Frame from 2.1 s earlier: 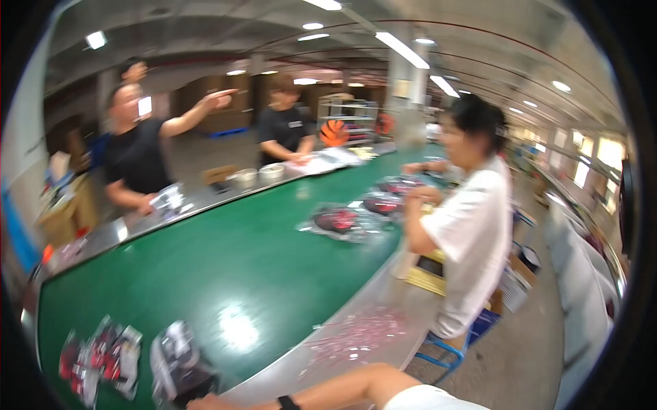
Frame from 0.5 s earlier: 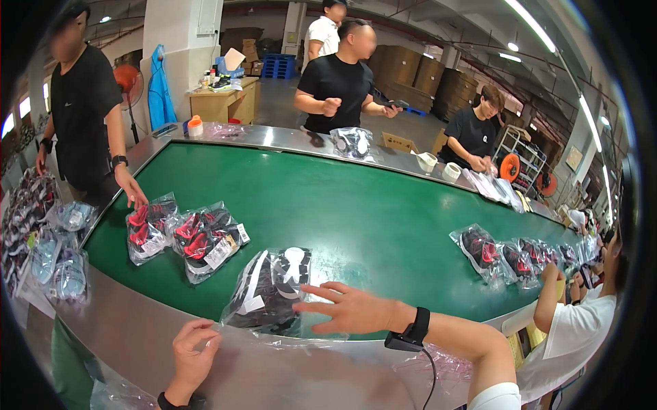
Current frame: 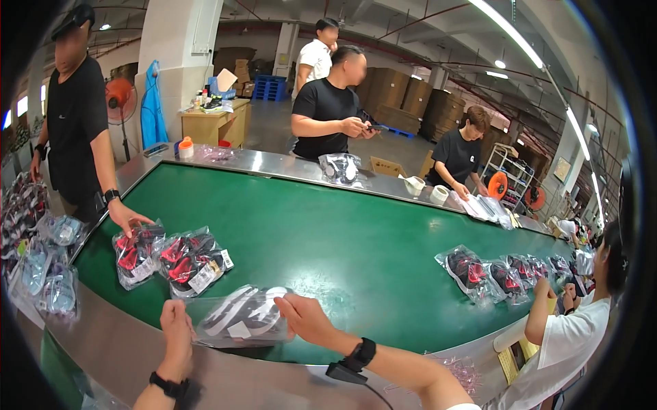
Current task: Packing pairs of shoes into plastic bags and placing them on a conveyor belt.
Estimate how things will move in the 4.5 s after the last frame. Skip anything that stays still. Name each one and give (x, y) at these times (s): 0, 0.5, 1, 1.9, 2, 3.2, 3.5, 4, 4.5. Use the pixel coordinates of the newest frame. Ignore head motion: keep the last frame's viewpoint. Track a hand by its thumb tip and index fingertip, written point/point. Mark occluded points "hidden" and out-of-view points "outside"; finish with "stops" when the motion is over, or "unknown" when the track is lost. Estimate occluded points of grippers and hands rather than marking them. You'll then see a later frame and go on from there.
bagged pair of black, red and white shoes: (244, 316) (244, 315) (260, 312) (225, 279) stops
bagged pair of black, red and white shoes: (467, 272) (467, 272) (467, 272) (456, 267) (456, 267) (369, 318) (370, 324) stops
left hand: (182, 305)/(186, 312) (201, 304)/(198, 295) (254, 351)/(247, 317) (318, 339)/(316, 313) (320, 340)/(318, 313) (323, 350)/(315, 343) (317, 368)/(317, 370) (335, 400)/(336, 394) (333, 409)/(338, 403)
right hand: (275, 307)/(283, 318) (272, 308)/(278, 282) (356, 301)/(359, 289) (463, 292)/(460, 278) (462, 292)/(459, 279) (388, 351)/(393, 329) (403, 358)/(400, 350) (350, 399)/(348, 390) (336, 405)/(336, 399)

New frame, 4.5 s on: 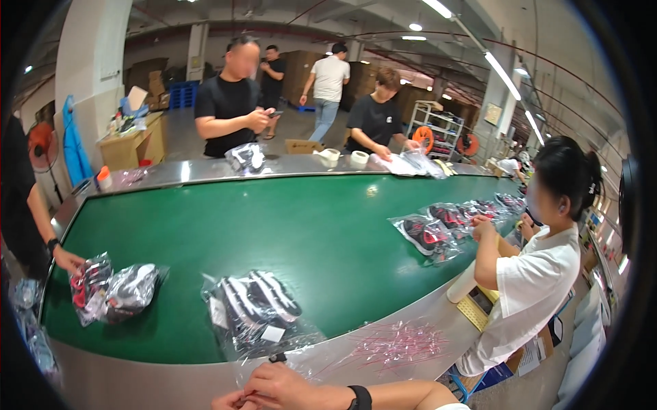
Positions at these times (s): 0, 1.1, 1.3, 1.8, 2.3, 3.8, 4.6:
bagged pair of black, red and white shoes: (257, 311) (254, 311) (248, 315) (249, 307) (246, 298) (133, 269) (133, 269)
bagged pair of black, red and white shoes: (424, 235) (424, 235) (424, 235) (424, 235) (424, 235) (316, 278) (293, 291)
left hand: (256, 402)/(261, 395) (229, 381)/(228, 376) (228, 373)/(228, 368) (209, 308)/(207, 314) (255, 323)/(245, 297) (295, 305)/(283, 297) (272, 334)/(268, 328)
right hand: (253, 397)/(250, 391) (427, 319)/(429, 313) (346, 352)/(336, 337) (286, 282)/(288, 288) (273, 303)/(273, 294) (339, 278)/(318, 285) (350, 300)/(343, 306)

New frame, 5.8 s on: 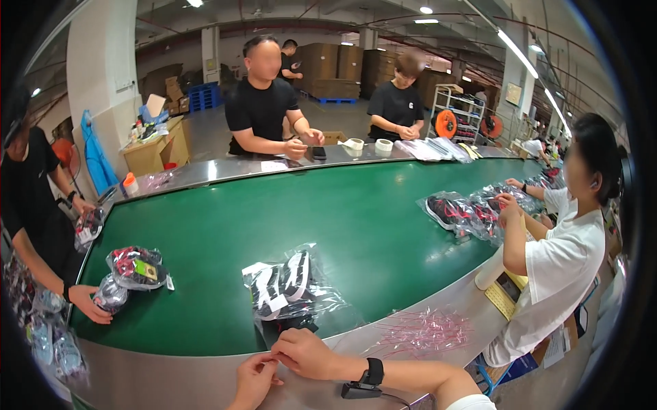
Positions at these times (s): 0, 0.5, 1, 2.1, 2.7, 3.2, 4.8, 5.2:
bagged pair of black, red and white shoes: (287, 290) (281, 294) (271, 294) (266, 300) (268, 305) (263, 303) hidden hidden
bagged pair of black, red and white shoes: hidden hidden (464, 217) (464, 217) (464, 217) (464, 217) (437, 224) (389, 253)
left hand: (275, 363)/(279, 357) (257, 353)/(260, 349) (255, 352)/(254, 348) (219, 304)/(227, 310) (240, 300)/(233, 303) (230, 312)/(225, 296) (282, 310)/(280, 293) (315, 312)/(315, 297)
right hand: (277, 357)/(279, 355) (370, 340)/(368, 338) (411, 313)/(408, 303) (300, 278)/(305, 286) (308, 290)/(315, 290) (283, 297)/(285, 282) (426, 256)/(435, 246) (360, 269)/(341, 273)

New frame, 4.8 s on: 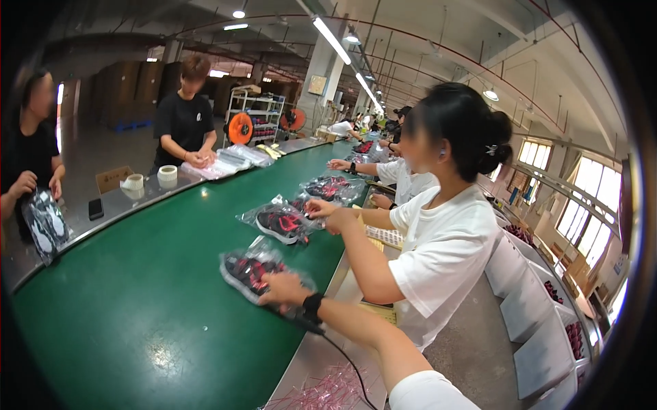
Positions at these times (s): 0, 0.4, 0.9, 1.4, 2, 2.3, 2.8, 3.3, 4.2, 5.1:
bagged pair of black, red and white shoes: (257, 275) outside outside outside outside outside outside hidden hidden hidden
right hand: (260, 302)/(266, 284) (196, 376)/(180, 387) outside outside outside outside outside outside unknown

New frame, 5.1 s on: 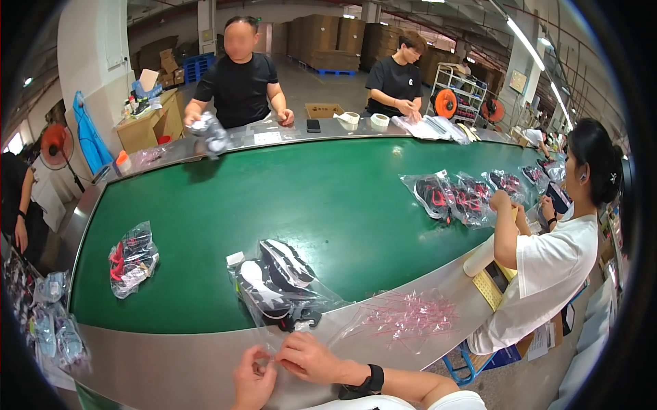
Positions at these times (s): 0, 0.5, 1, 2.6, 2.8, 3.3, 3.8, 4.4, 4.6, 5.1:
bagged pair of black, red and white shoes: (277, 284) (278, 287) (279, 285) (273, 290) (273, 287) (177, 251) (164, 254) stops
bagged pair of black, red and white shoes: (431, 195) (431, 195) (431, 195) (431, 195) (431, 195) (426, 191) (420, 202) (334, 251) (332, 252) (324, 267)
left hand: (272, 362)/(273, 352) (293, 361)/(294, 356) (274, 360)/(273, 356) (301, 326)/(287, 301) (275, 322)/(263, 291) (179, 275)/(163, 259) (250, 293)/(236, 276) (332, 274)/(313, 267) (337, 282)/(306, 265) (297, 312)/(301, 311)
right hand: (283, 365)/(279, 359) (350, 365)/(349, 364) (459, 293)/(461, 288) (305, 303)/(301, 286) (350, 263)/(350, 250) (432, 215)/(436, 196) (414, 229)/(413, 221) (375, 256)/(367, 262) (376, 260)/(382, 243) (383, 291)/(377, 280)

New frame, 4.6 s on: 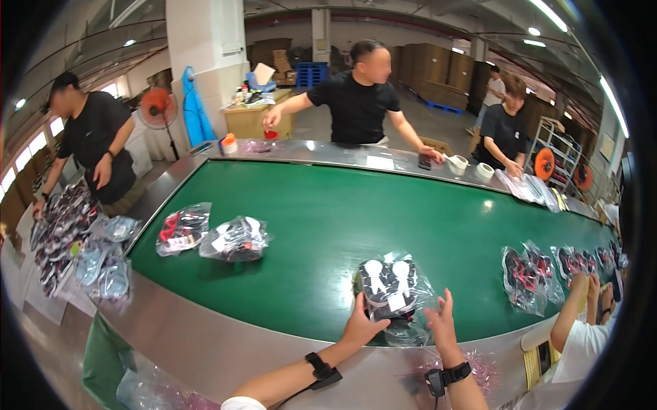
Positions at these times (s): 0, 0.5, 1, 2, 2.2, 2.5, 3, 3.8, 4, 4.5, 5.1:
bagged pair of black, red and white shoes: (391, 289) (377, 300) (376, 302) (366, 308) (367, 306) (366, 306) (350, 308) (337, 309) (338, 308) (341, 306) (324, 302)
left hand: (385, 318)/(363, 293) (337, 333)/(341, 333) (343, 366)/(346, 362) (342, 358)/(349, 349) (341, 359)/(349, 349) (330, 362)/(337, 355) (306, 354)/(309, 348) (290, 302)/(291, 314) (297, 306)/(290, 310) (320, 315)/(312, 298) (343, 330)/(346, 311)
right hand: (429, 308)/(441, 295) (424, 340)/(422, 328) (349, 364)/(351, 354) (364, 369)/(366, 359) (348, 370)/(349, 361) (346, 386)/(350, 384) (501, 375)/(507, 368) (371, 306)/(372, 310) (381, 306)/(381, 308) (457, 287)/(454, 290) (489, 319)/(490, 315)

